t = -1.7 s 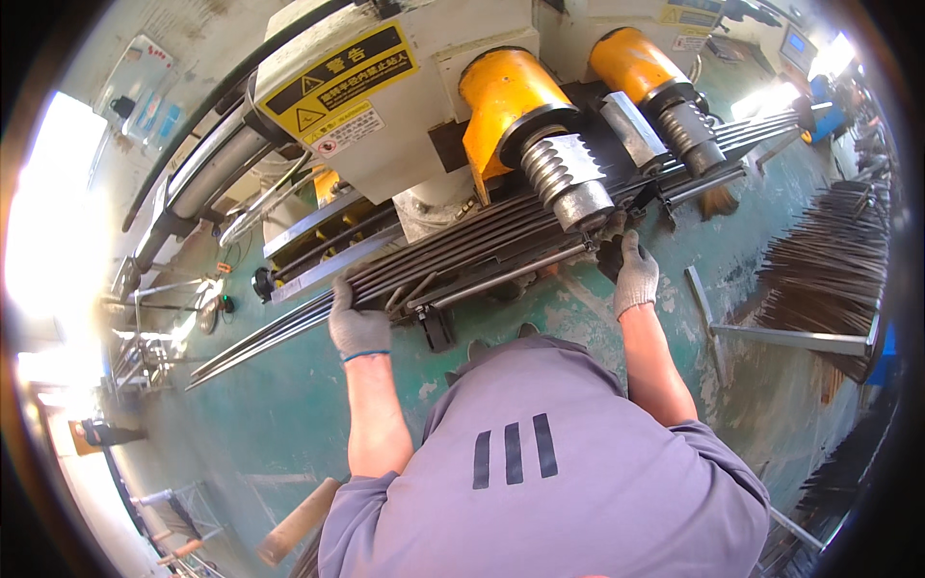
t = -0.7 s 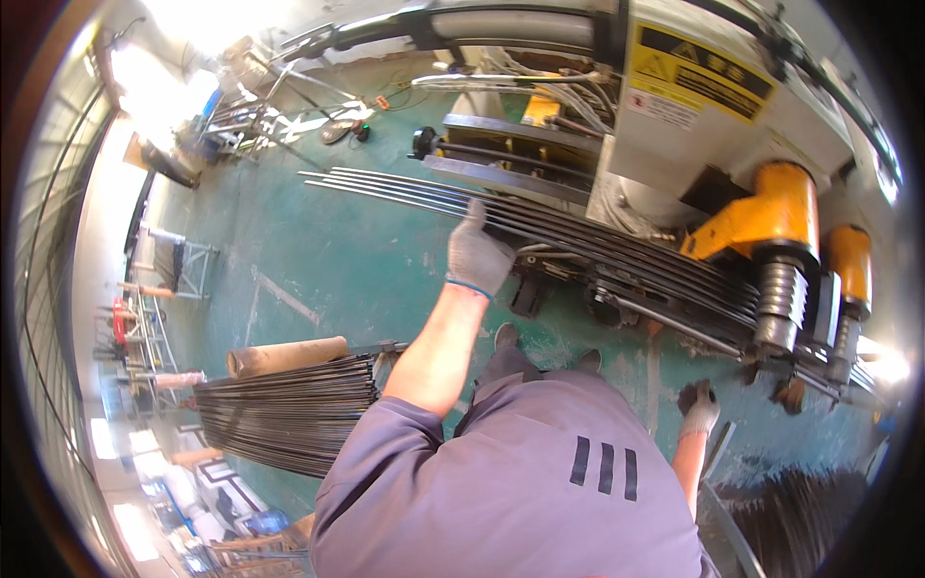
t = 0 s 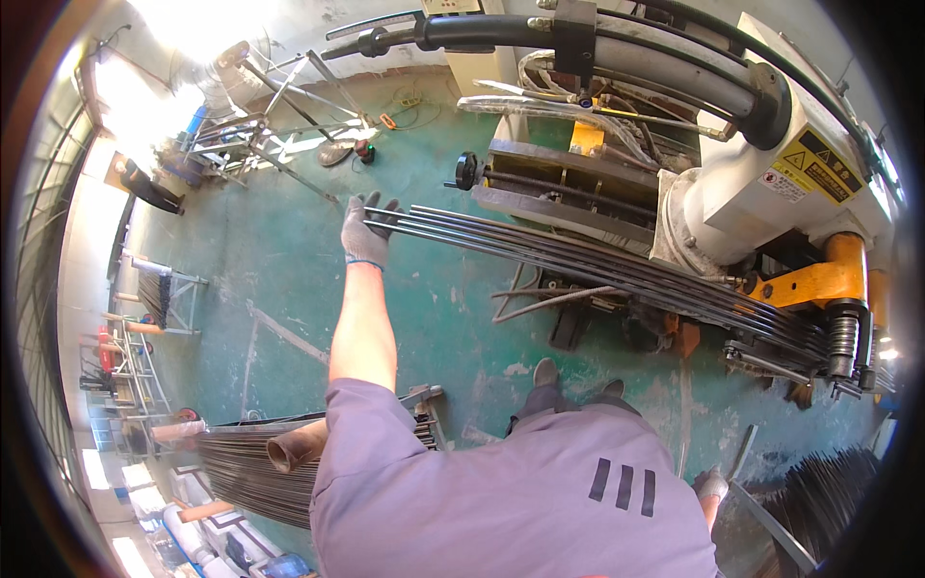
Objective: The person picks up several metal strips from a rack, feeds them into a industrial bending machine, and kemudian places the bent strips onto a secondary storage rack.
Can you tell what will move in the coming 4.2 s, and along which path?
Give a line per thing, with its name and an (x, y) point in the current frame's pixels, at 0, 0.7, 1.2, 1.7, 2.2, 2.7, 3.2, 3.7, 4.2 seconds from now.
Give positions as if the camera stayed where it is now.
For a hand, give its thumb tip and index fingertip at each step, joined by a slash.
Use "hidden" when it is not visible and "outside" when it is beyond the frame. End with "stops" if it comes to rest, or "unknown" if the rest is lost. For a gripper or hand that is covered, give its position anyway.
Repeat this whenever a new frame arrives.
bundle of dark metal strips: (665, 286) (691, 295) (732, 320) (714, 352) (744, 309) (824, 335) (819, 329) (846, 355) (852, 362)
left hand: (355, 200)/(364, 194) (401, 211)/(422, 205) (366, 227)/(394, 217) (634, 329)/(643, 322) (681, 336)/(687, 317) (657, 279)/(673, 258) (694, 253)/(695, 234) unknown
right hand: (704, 467)/(702, 474) (710, 439)/(702, 444) (714, 432)/(707, 437) (732, 417)/(731, 420) (747, 421)/(743, 425) (832, 364)/(835, 357) (833, 352)/(825, 340) (838, 344)/(830, 334) (853, 333)/(850, 324)

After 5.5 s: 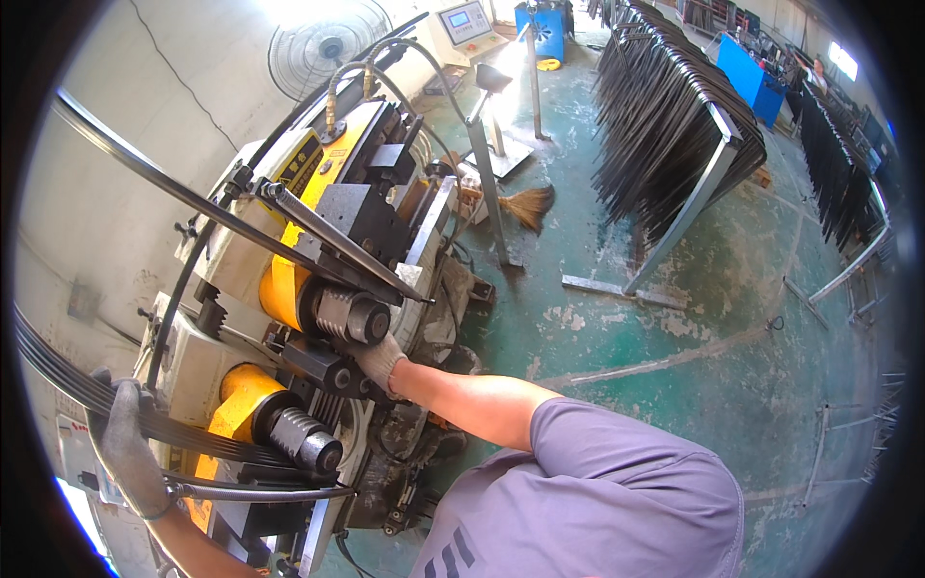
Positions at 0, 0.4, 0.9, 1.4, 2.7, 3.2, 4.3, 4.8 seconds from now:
bundle of dark metal strips: (330, 405) (329, 406) (340, 409) (343, 408) (606, 319) (763, 162) (703, 103) hidden
left hand: (123, 388)/(111, 367) (101, 381)/(96, 365) (132, 426)/(116, 401) (136, 428)/(119, 403) (375, 557)/(368, 538) (632, 336)/(635, 328) (656, 319)/(648, 321) (627, 560)/(621, 561)
right hand: (336, 348)/(336, 329) (336, 348)/(329, 328) (374, 370)/(345, 343) (374, 371)/(353, 356) (601, 286)/(598, 276) (749, 135)/(749, 126) (722, 101)/(718, 86) (653, 298)/(655, 296)

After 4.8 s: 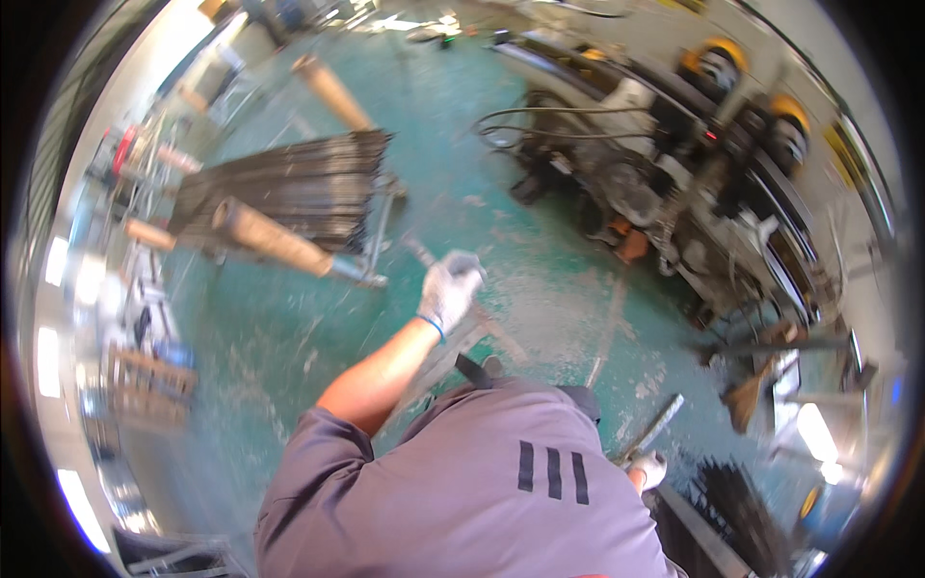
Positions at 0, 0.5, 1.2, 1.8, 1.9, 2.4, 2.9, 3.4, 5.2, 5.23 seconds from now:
bundle of dark metal strips: hidden hidden hidden hidden hidden (268, 226) (324, 227) (417, 195) (661, 111) (663, 112)
left hand: (473, 275)/(476, 268) (215, 213)/(208, 212) (230, 212)/(225, 209) (231, 214)/(225, 208) (232, 214)/(225, 208) (274, 209)/(268, 199) (311, 218)/(317, 216) (310, 154)/(313, 152) (558, 33)/(567, 39) (559, 34)/(568, 39)
right hand: (658, 452)/(654, 457) (488, 236)/(496, 224) (332, 249)/(334, 248) (334, 252)/(338, 248) (332, 251)/(338, 247) (324, 212)/(337, 212) (502, 231)/(511, 221) (694, 278)/(697, 276) (704, 167)/(706, 172) (703, 167)/(705, 171)

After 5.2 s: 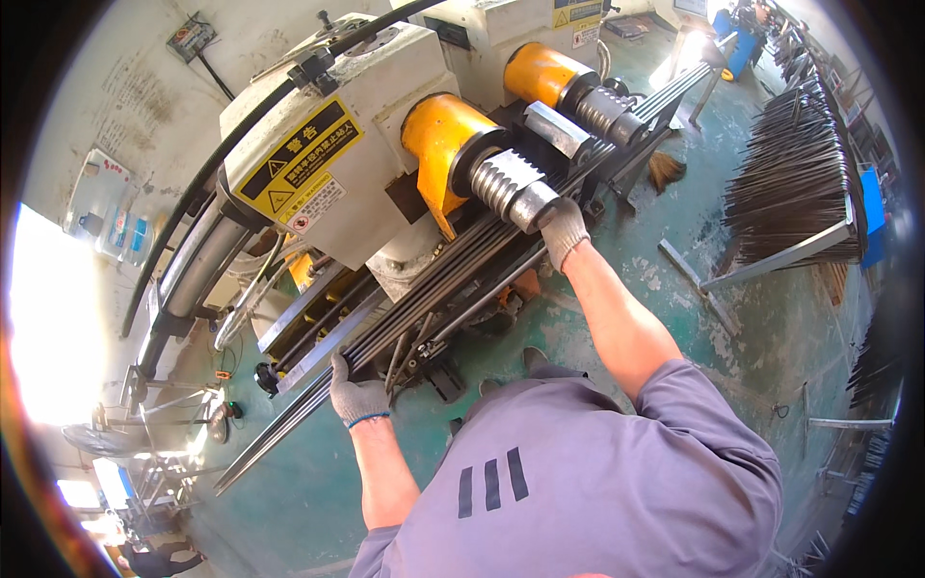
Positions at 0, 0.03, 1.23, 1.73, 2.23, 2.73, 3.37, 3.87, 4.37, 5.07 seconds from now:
bundle of dark metal strips: (477, 250) (480, 248) (467, 254) (464, 264) (436, 287) (396, 320) (385, 338) (468, 268) (502, 304) (462, 254)
left hand: (331, 356)/(340, 344) (332, 356)/(341, 343) (312, 366)/(321, 353) (312, 376)/(320, 361) (347, 346)/(354, 327) (236, 478)/(238, 462) (232, 467)/(236, 455) (231, 476)/(235, 456) (420, 402)/(411, 393) (407, 360)/(409, 341)
right hand: (542, 212)/(541, 208) (543, 214)/(540, 209) (551, 208)/(547, 211) (590, 259)/(585, 265) (572, 259)/(571, 265) (632, 316)/(632, 323) (613, 326)/(614, 335) (590, 327)/(592, 330) (606, 299)/(610, 303) (634, 329)/(633, 333)

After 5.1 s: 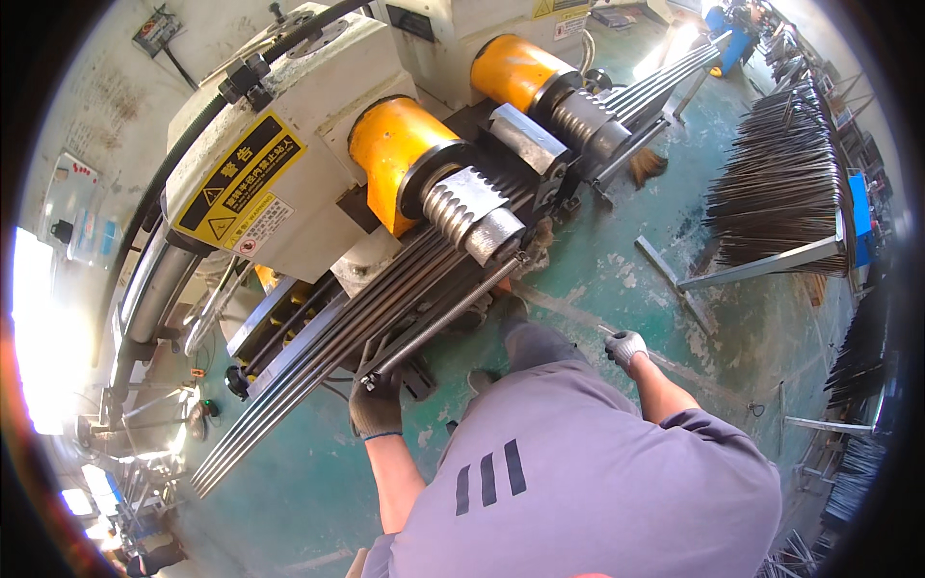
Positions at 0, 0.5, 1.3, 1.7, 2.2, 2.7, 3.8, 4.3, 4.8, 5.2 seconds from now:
bundle of dark metal strips: (426, 263) (480, 205) (494, 204) (551, 184) (541, 191) (528, 196) (531, 202) stops
left hand: (369, 374)/(372, 353) (305, 396)/(306, 365) (108, 333)/(116, 308) unknown
right hand: (607, 339)/(606, 342) (637, 227)/(634, 230) (721, 83)/(719, 80) (615, 202)/(609, 195) (546, 157)/(539, 147) (533, 144)/(529, 137) (528, 156)/(523, 149) (515, 173)/(511, 166) (494, 191)/(495, 177) (498, 205)/(492, 188)

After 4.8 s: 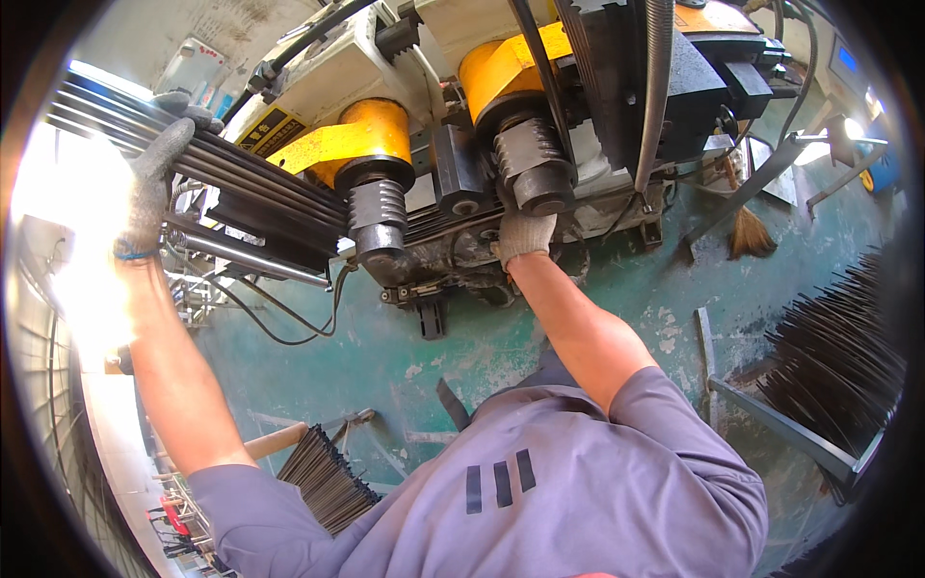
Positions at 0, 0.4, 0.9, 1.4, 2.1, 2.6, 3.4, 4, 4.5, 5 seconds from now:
bundle of dark metal strips: (455, 220) (459, 225) (696, 421) hidden hidden hidden hidden hidden hidden hidden
left hand: (189, 123)/(185, 97) (169, 133)/(170, 121) (325, 372)/(347, 362) (723, 449)/(727, 447) unknown
right hand: (502, 193)/(515, 179) (495, 208)/(502, 190) (734, 390)/(737, 381) unknown

